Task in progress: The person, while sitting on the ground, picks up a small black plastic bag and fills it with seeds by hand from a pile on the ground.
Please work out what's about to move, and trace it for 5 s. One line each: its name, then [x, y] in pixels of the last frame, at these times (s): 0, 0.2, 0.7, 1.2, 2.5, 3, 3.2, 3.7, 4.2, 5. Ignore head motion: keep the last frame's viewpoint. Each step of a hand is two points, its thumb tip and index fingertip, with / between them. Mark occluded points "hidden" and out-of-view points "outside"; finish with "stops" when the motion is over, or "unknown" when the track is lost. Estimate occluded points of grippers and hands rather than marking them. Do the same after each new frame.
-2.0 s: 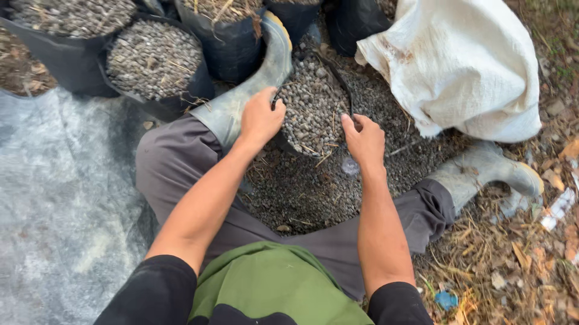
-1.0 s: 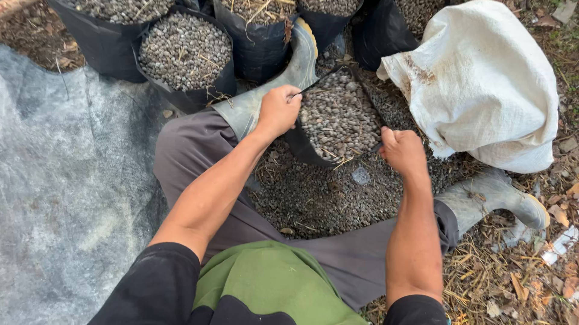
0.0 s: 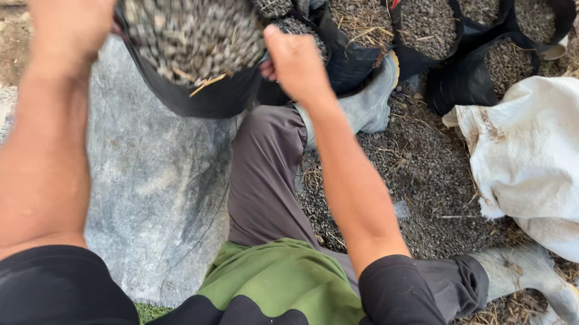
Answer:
black planter bag filled with seeds: [192, 47] [194, 63] [208, 70] [209, 74] [228, 52] stops
crumpled dusty gray plastic bag: [312, 7] [312, 7] [312, 7] [312, 7] [312, 7] outside outside [443, 82] [381, 171] [380, 171]
left hand: outside/[118, 4] [133, 36]/[143, 44] [160, 61]/[164, 63] [160, 68]/[156, 64] [315, 4]/outside outside unknown
right hand: [271, 31]/[264, 62] [249, 60]/[249, 85] [257, 64]/[256, 85] [254, 69]/[257, 91] [356, 192]/[355, 190] [357, 209]/[353, 206] [359, 209]/[356, 207] [424, 207]/[408, 191] [378, 203]/[386, 199] [384, 209]/[398, 203]

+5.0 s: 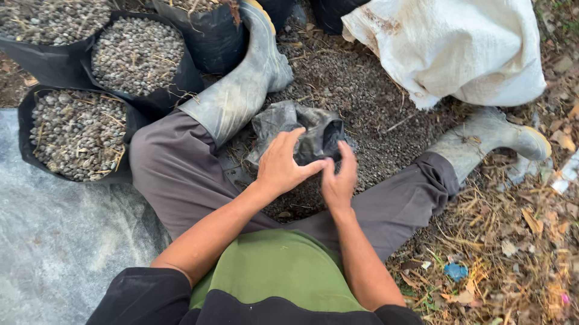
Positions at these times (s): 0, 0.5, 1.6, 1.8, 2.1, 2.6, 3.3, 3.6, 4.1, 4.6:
crumpled dusty gray plastic bag: [299, 132] [287, 154] [277, 157] [279, 158] [276, 158] [280, 161] [278, 161] [278, 164] stops
left hand: [323, 165]/[301, 128] [261, 124]/[262, 115] [255, 134]/[254, 126] [254, 134]/[254, 126] [251, 135]/[251, 126] [250, 135]/[250, 125] [292, 170]/[282, 137] [283, 162]/[283, 150] [271, 148]/[279, 149] [282, 153]/[288, 154]
right hand: [328, 161]/[335, 148] [290, 175]/[285, 163] [288, 180]/[287, 173] [276, 190]/[279, 183] [292, 171]/[296, 166] [316, 166]/[317, 159] [308, 159]/[300, 158] [301, 166]/[294, 163] [310, 158]/[312, 152] [293, 163]/[292, 164]

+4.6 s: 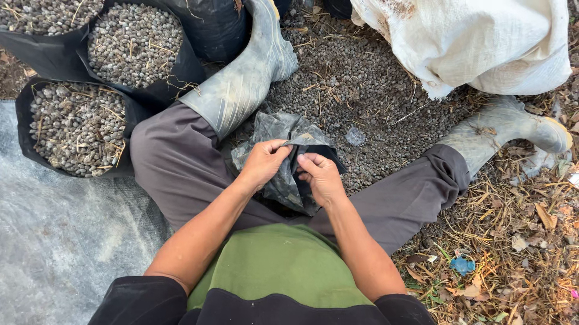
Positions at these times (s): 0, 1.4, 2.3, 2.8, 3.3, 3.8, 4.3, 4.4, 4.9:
small glossy black plastic bag: hidden [392, 187] [337, 126] [301, 93] [300, 126] [310, 137] [299, 145] [301, 143] [307, 156]
left hand: [290, 147]/[296, 148] outside [305, 149]/[308, 147] [278, 100]/[291, 108] [251, 102]/[275, 107] [298, 155]/[302, 157] [303, 134]/[292, 152] [306, 134]/[297, 150] [289, 137]/[292, 137]
right hand: [301, 158]/[300, 158] [444, 166]/[425, 155] [379, 115]/[367, 108] [319, 165]/[322, 148] [332, 148]/[330, 138] [329, 158]/[328, 157] [316, 163]/[323, 146] [317, 158]/[318, 151] [335, 160]/[341, 164]

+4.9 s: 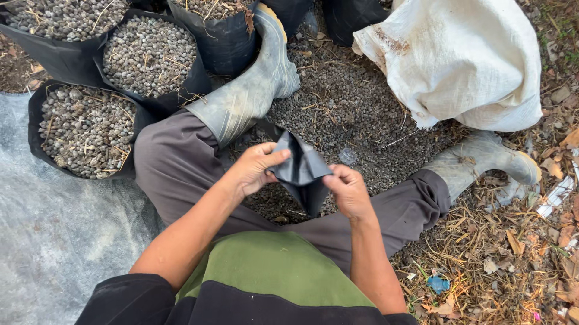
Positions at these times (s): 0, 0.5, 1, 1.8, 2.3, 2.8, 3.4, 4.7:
small glossy black plastic bag: [300, 172] [310, 148] [296, 144] [309, 172] [297, 159] [321, 166] [301, 169] [306, 162]
left hand: [286, 152]/[288, 152] [273, 144]/[250, 127] [280, 144]/[284, 148] [281, 160]/[286, 157] [248, 126]/[262, 126] [262, 154]/[271, 169] [283, 157]/[288, 138] [260, 129]/[270, 132]
right hand: [326, 178]/[332, 182] [346, 161]/[354, 172] [327, 172]/[348, 145] [347, 158]/[334, 152] [351, 162]/[330, 155] [390, 140]/[368, 141] [341, 146]/[347, 134] [355, 167]/[337, 156]

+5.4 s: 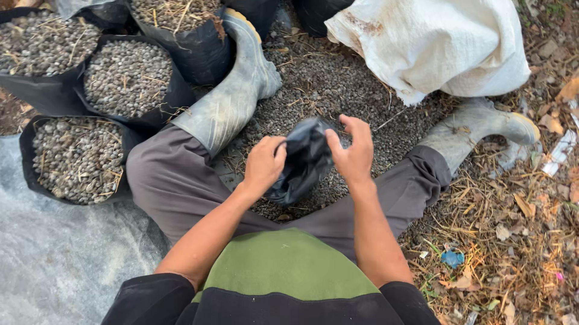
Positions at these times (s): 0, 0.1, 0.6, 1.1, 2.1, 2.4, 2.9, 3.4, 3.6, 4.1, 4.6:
small glossy black plastic bag: [301, 160] [303, 153] [306, 156] [305, 151] [292, 149] [288, 166] [279, 169] [261, 126] [251, 118] [236, 97] [235, 99]
left hand: [285, 148]/[286, 141] [283, 143]/[284, 137] [275, 164]/[280, 155] [287, 188]/[272, 154] [279, 171]/[283, 161] [265, 157]/[238, 130] [250, 138]/[251, 131] [221, 116]/[221, 111] [206, 109]/[204, 102] [187, 95]/[184, 88] [188, 93]/[186, 86]
right hand: [327, 135]/[336, 124] [325, 141]/[332, 135] [303, 149]/[304, 144] [281, 157]/[290, 139] [273, 152]/[291, 130] [274, 159]/[284, 139] [269, 160]/[270, 148] [299, 188]/[307, 159] [270, 205]/[260, 178] [262, 193]/[257, 186] [303, 160]/[305, 147]

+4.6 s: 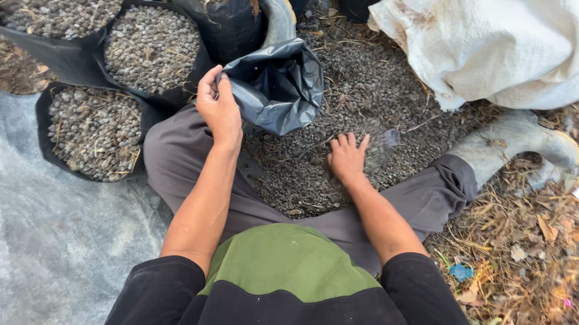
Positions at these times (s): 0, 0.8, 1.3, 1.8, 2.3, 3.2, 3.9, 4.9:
small glossy black plastic bag: [272, 87] [266, 84] [266, 87] [250, 83] [241, 90] [296, 109] [314, 129] [307, 136]
left hand: [223, 74]/[221, 67] [212, 73]/[209, 62] [217, 76]/[215, 67] [187, 73]/[184, 63] [172, 77]/[168, 65] [248, 84]/[249, 74] [283, 139]/[269, 129] [283, 157]/[286, 139]
right hand: [330, 154]/[333, 142] [270, 157]/[262, 146] [346, 132]/[343, 126] [378, 105]/[377, 95] [302, 107]/[302, 100] [497, 183]/[499, 177] [382, 133]/[383, 132] [294, 137]/[298, 129]

